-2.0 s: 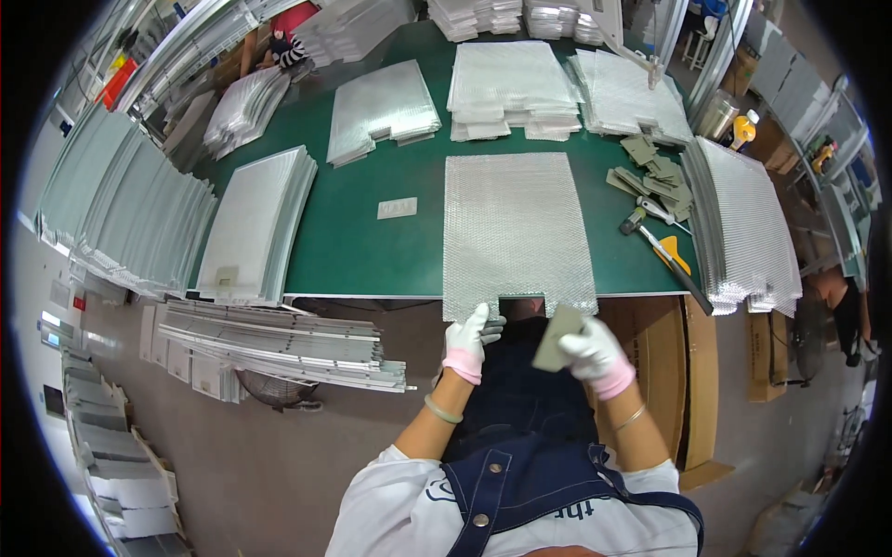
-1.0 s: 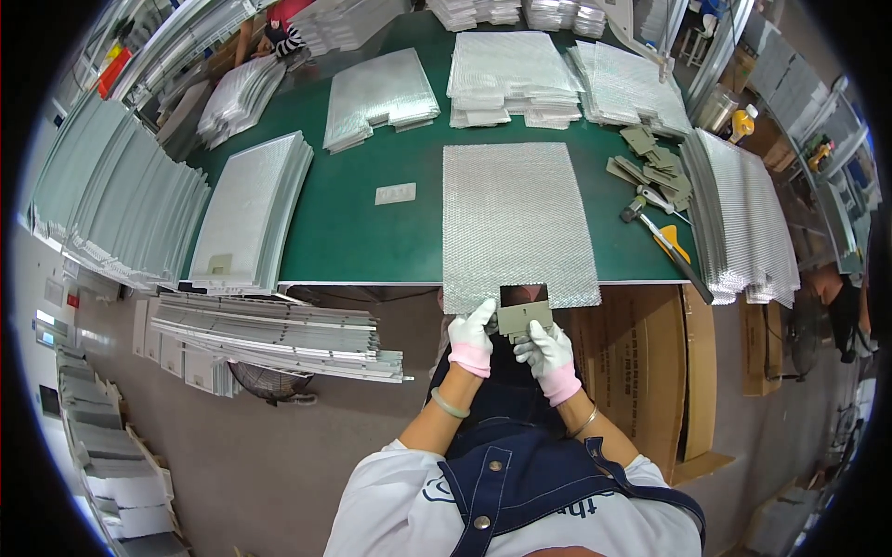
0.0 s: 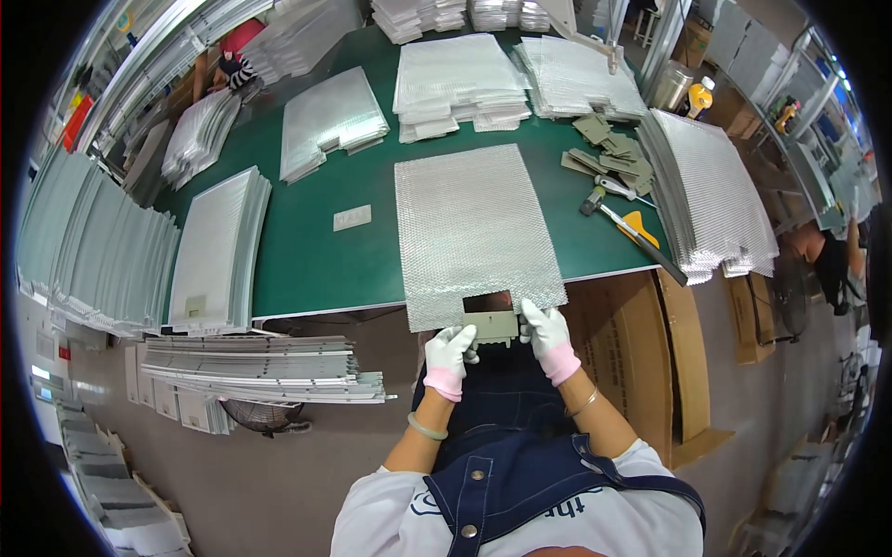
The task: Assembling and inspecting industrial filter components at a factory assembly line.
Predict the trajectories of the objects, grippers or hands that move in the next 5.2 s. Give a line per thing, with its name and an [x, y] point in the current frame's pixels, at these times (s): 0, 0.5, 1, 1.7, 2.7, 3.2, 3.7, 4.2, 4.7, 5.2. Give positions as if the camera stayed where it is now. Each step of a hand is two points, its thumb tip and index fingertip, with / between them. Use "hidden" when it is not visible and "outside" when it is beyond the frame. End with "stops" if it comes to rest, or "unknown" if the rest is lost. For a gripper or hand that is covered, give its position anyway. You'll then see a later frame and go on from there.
silver mesh filter sheet: [474, 230] [476, 230] [480, 232] [481, 234] [481, 239] [461, 248] stops
olive green plastic latch: [489, 326] [490, 329] [490, 332] [490, 325] [484, 321] [449, 334] stops
left hand: [471, 326]/[472, 332] [466, 328]/[469, 332] [468, 330]/[468, 334] [464, 325]/[467, 332] [482, 312]/[485, 307] [450, 325]/[450, 316] [454, 322]/[450, 310] [452, 320]/[450, 309] stops
right hand: [527, 301]/[525, 312] [522, 306]/[523, 316] [520, 312]/[523, 324] [521, 313]/[522, 325] [519, 322]/[519, 335] [492, 350]/[484, 349] [444, 314]/[425, 276] [445, 312]/[424, 275] [444, 309]/[423, 274] [455, 309]/[425, 276]

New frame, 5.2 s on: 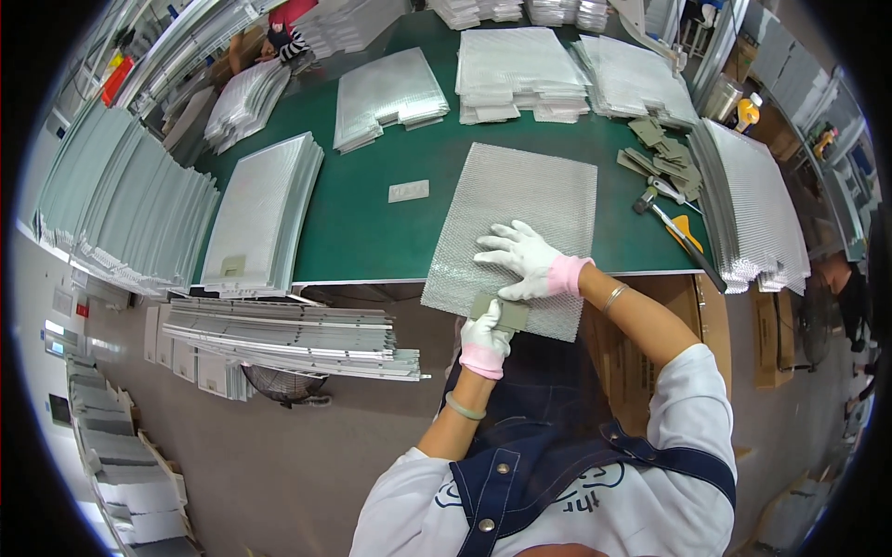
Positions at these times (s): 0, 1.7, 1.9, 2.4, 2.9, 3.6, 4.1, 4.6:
silver mesh filter sheet: [516, 233] [516, 228] [520, 225] [521, 226] [525, 209] stops
olive green plastic latch: [500, 312] [511, 307] [519, 305] [523, 306] [531, 283] stops
aluminum frame strip: hidden hidden hidden hidden hidden [421, 253] [395, 355] [529, 328]
left hand: [494, 301]/[495, 294] [508, 297]/[512, 290] [511, 295]/[516, 287] [443, 295]/[447, 304] [378, 315]/[373, 314] [422, 342]/[420, 340] [298, 342]/[307, 331] [337, 337]/[351, 327]
right hand: [504, 292]/[478, 256] [511, 276]/[478, 251] [515, 264]/[490, 242] [592, 304]/[587, 321] [635, 305]/[619, 313] [574, 353]/[568, 347] [577, 342]/[546, 329] [693, 254]/[671, 235]

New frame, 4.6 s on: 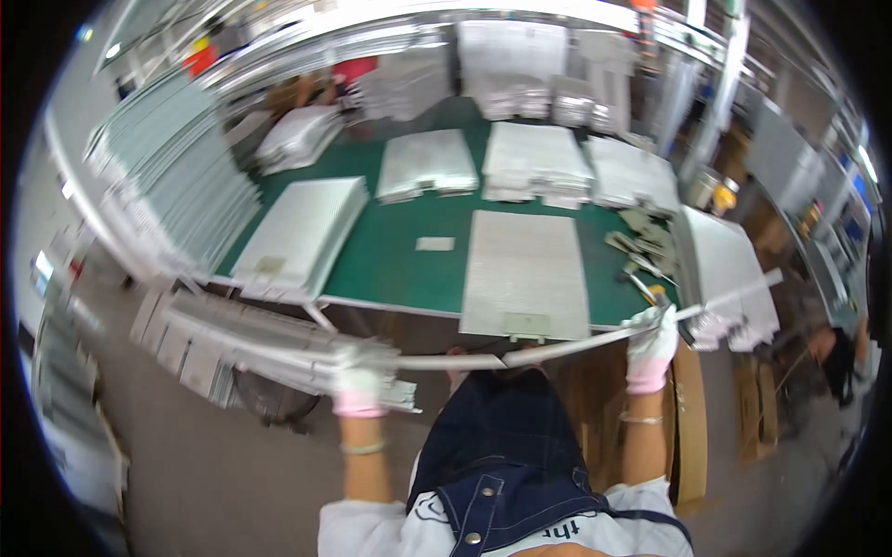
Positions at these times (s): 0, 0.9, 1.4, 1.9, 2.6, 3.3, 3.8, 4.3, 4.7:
aluminum frame strip: [523, 358] [603, 394] [593, 428] [593, 430] [588, 427] [587, 417] [592, 419] stops
left hand: [351, 349]/[365, 343] [464, 379]/[461, 373] [539, 359]/[530, 343] [565, 326]/[570, 330] [572, 328]/[574, 336] [432, 334]/[435, 338] [453, 326]/[454, 334] [465, 333]/[464, 338] [465, 346]/[466, 351]
right hand: [662, 305]/[645, 293] [608, 271]/[598, 278] [596, 322]/[586, 319] [594, 340]/[585, 338] [585, 334]/[582, 330] [576, 328]/[575, 333] [579, 330]/[579, 338] stops

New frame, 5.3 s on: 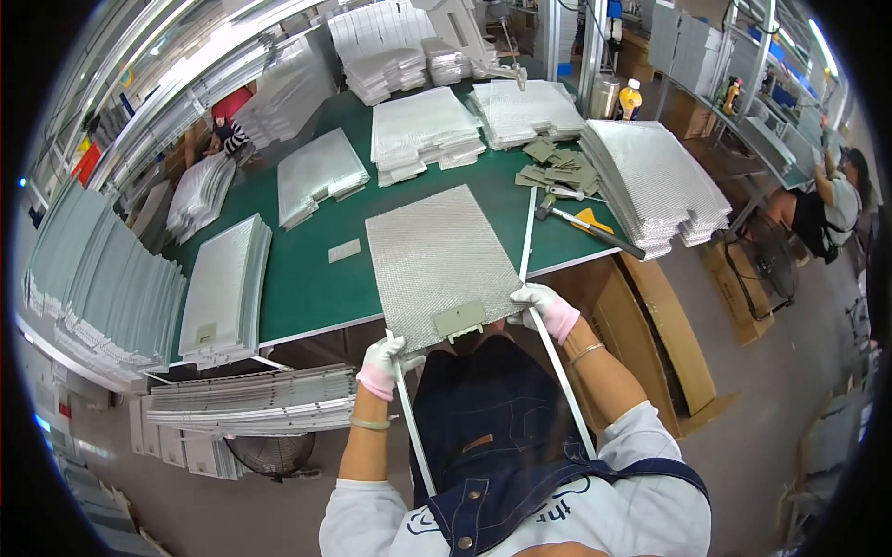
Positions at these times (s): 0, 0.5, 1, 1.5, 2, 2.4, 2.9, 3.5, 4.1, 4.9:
silver mesh filter sheet: [442, 263] [445, 263] [439, 281] [438, 306] [443, 203] [410, 87] [416, 119] [424, 131] [439, 182] [469, 282]
olive green plastic latch: [459, 319] [461, 318] [462, 342] [465, 373] [478, 348] [439, 188] [446, 210] [449, 213] [456, 248] [460, 254]
aluminum frame strip: [562, 376] [563, 374] [557, 367] [549, 365] [583, 311] [525, 161] [520, 158] [528, 155] [529, 174] [589, 240]
left hand: [400, 338]/[405, 329] [403, 338]/[407, 323] [401, 328]/[405, 327] [392, 337]/[403, 338] [346, 256]/[347, 236] [341, 133]/[338, 117] [357, 165]/[354, 157] [347, 141]/[342, 132] [375, 199]/[367, 189] [408, 296]/[411, 275]
right hand: [509, 293]/[503, 289] [512, 301]/[505, 297] [503, 292]/[495, 291] [510, 293]/[497, 299] [542, 200]/[534, 197] [502, 97]/[500, 88] [499, 129]/[497, 117] [506, 106]/[506, 90] [515, 165]/[514, 151] [533, 252]/[520, 242]

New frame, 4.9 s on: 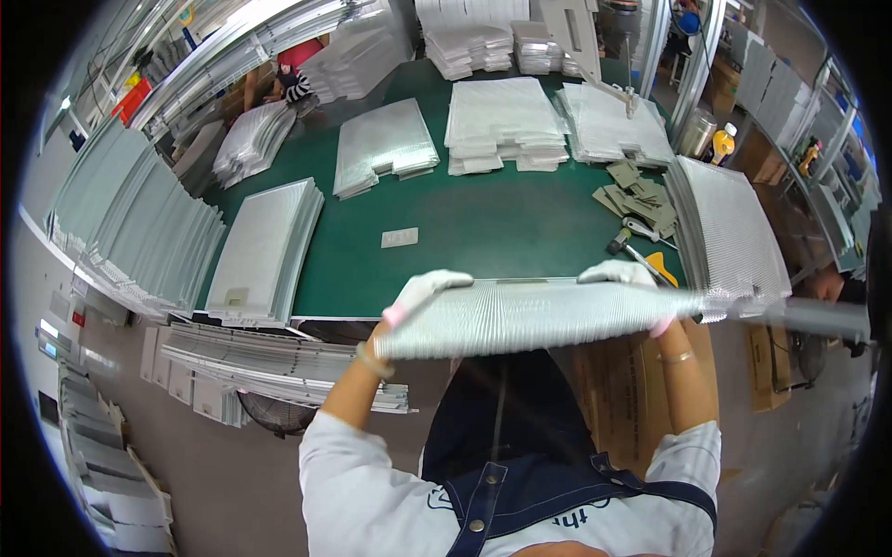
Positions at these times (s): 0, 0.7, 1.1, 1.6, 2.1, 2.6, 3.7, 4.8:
silver mesh filter sheet: [527, 312] [529, 211] [528, 203] [532, 199] [534, 214] [520, 360] [530, 241] [534, 380]
olive green plastic latch: [522, 275] [522, 276] [523, 274] [524, 274] [524, 278] [522, 284] hidden [523, 295]
aluminum frame strip: [655, 295] [634, 220] [633, 210] [634, 205] [646, 224] [623, 361] hidden [630, 369]
left hand: [459, 307]/[466, 285] [466, 284]/[467, 262] [471, 283]/[469, 266] [479, 283]/[473, 268] [472, 277]/[467, 264] [439, 380]/[433, 365] [417, 244]/[411, 227] [457, 414]/[468, 387]
right hand: [597, 292]/[586, 278] [588, 251]/[584, 238] [587, 244]/[585, 233] [589, 242]/[587, 229] [590, 255]/[589, 236] [592, 324]/[580, 314] [607, 263]/[608, 246] [605, 344]/[588, 334]

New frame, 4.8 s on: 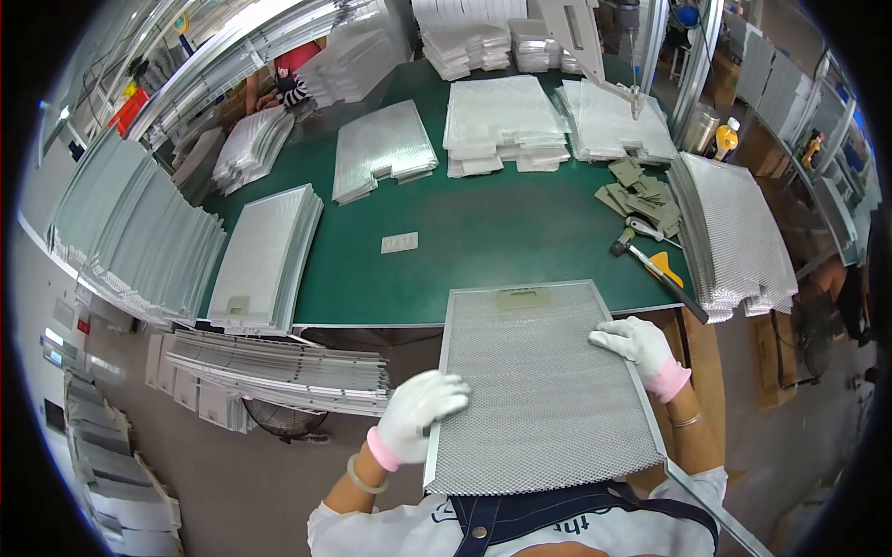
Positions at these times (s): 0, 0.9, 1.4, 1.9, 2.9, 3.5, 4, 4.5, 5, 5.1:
silver mesh filter sheet: [537, 386] [536, 388] [546, 302] [519, 205] [529, 387] [531, 378] [525, 208] [519, 200] [522, 204] [524, 214]
olive green plastic latch: [524, 299] [521, 299] [523, 285] [515, 282] [518, 301] [523, 295] [523, 281] [517, 281] [520, 284] [517, 298]
aluminum frame strip: [634, 373] [632, 371] [661, 282] [625, 199] [632, 377] [650, 353] [633, 210] [621, 200] [623, 214] [621, 219]
left hand: [458, 423]/[468, 396] [463, 311]/[478, 296] [458, 297]/[461, 289] [454, 205]/[445, 191] [443, 331]/[444, 307] [451, 296]/[459, 292] [467, 284]/[464, 269] [455, 226]/[450, 216] [447, 179]/[438, 158] [438, 185]/[431, 165]
right hand: [609, 348]/[592, 338] [608, 347]/[592, 333] [613, 291]/[607, 276] [594, 230]/[588, 212] [608, 351]/[603, 344] [616, 328]/[610, 322] [596, 238]/[593, 219] [589, 231]/[586, 213] [588, 237]/[584, 215] [598, 228]/[595, 195]

